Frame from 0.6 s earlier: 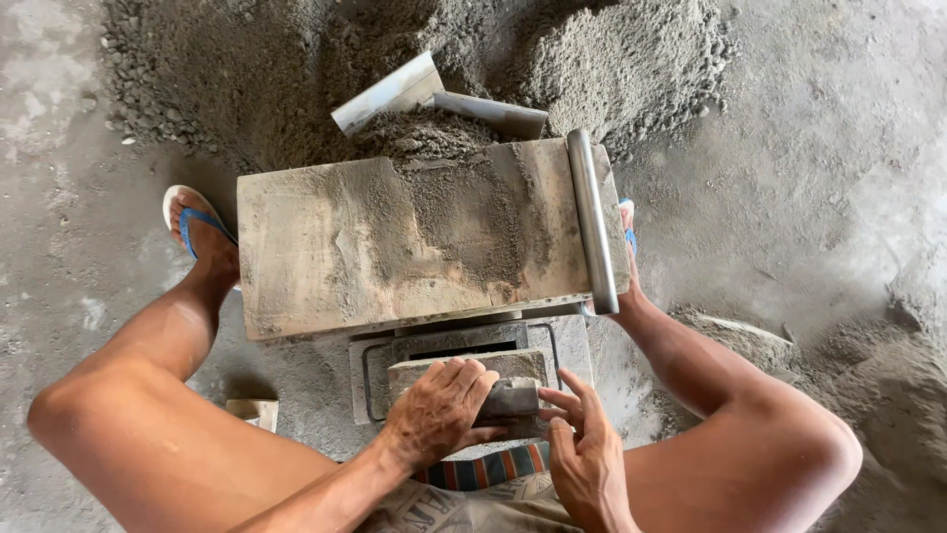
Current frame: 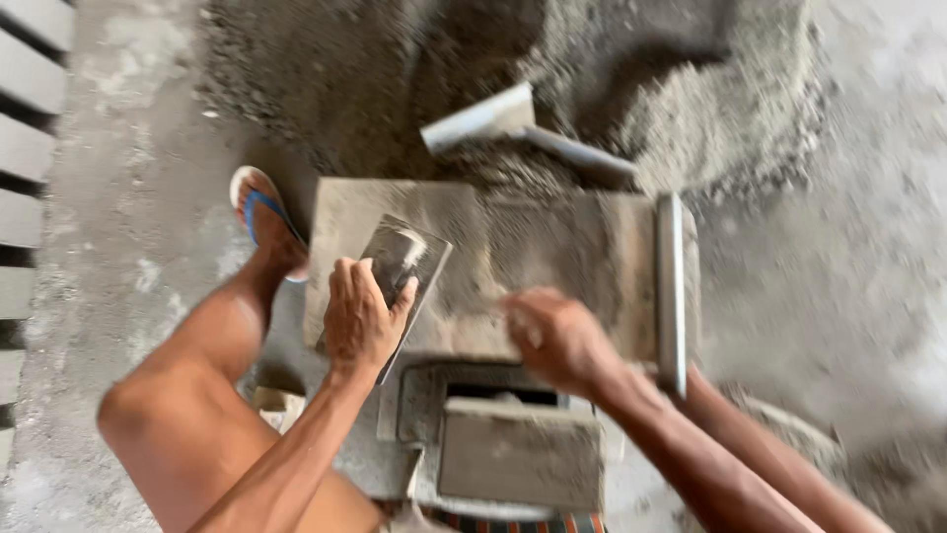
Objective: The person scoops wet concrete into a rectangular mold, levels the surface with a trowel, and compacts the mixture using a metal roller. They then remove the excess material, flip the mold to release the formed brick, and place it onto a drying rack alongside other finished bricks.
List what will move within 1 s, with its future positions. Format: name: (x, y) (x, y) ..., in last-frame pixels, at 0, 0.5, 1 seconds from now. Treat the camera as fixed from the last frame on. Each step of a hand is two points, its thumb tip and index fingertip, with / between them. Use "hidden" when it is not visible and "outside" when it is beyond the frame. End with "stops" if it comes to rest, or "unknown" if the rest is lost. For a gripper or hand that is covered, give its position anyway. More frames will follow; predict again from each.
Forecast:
rectangular hand trowel (float): (394, 293) (334, 245) (347, 262)
left hand: (417, 293)/(376, 274) (359, 235)/(318, 232) (378, 295)/(393, 307)
right hand: (512, 339)/(493, 318) (420, 215)/(403, 179) (672, 382)/(641, 353)

